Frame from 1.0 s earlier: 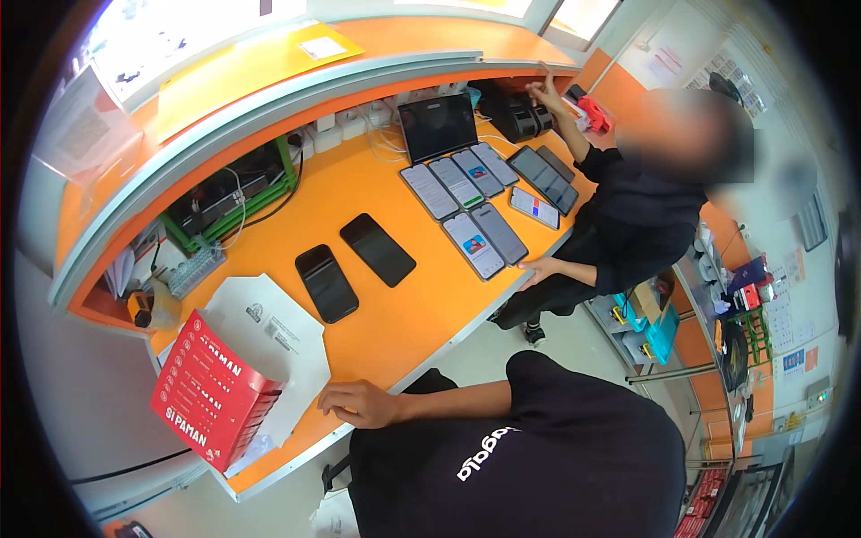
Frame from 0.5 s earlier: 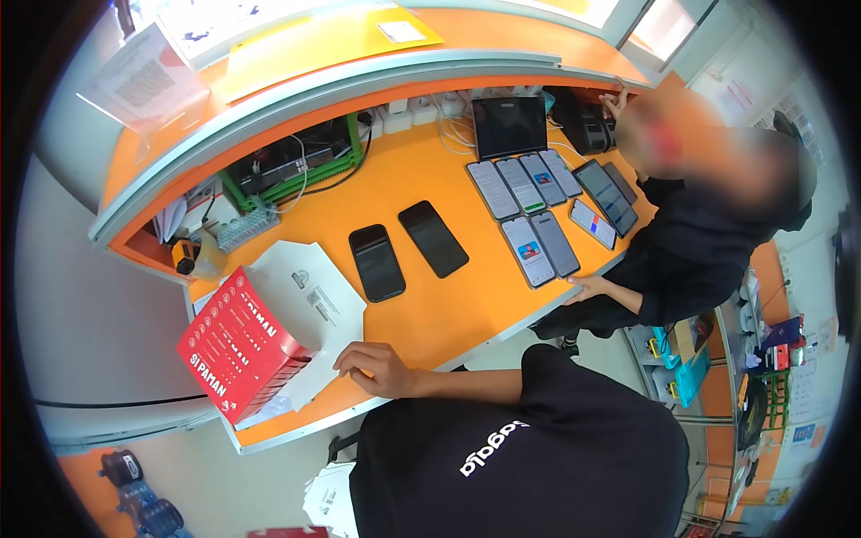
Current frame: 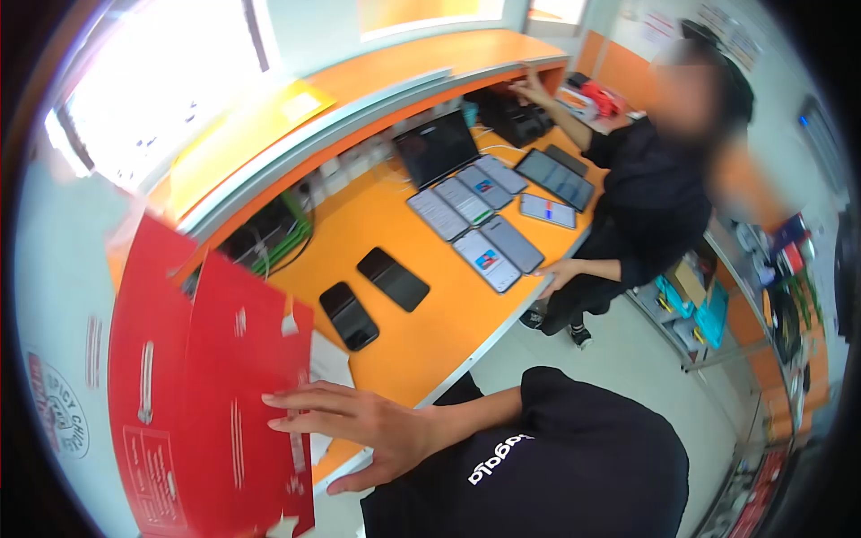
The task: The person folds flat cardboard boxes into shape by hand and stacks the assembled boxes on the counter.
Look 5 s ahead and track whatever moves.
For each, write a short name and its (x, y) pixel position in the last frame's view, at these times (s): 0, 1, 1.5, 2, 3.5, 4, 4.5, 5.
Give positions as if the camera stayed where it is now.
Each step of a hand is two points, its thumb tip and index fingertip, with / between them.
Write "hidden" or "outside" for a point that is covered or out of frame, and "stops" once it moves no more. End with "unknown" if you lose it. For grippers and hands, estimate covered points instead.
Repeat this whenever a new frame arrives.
red and white cardboard box blank: (209, 390) (404, 233) (381, 246) (378, 258) (417, 237) (419, 265) (434, 258) (415, 242)
left hand: outside/(189, 535) (415, 300)/(415, 291) (412, 280)/(398, 254) (376, 275)/(369, 251) (394, 289)/(406, 260) (399, 293)/(415, 276) (414, 286)/(433, 262) (417, 288)/(426, 277)
right hand: (329, 477)/(276, 406) (448, 309)/(432, 300) (452, 318)/(432, 284) (456, 319)/(435, 285) (428, 193)/(413, 175) (417, 240)/(420, 227) (429, 219)/(433, 212) (432, 259)/(439, 249)

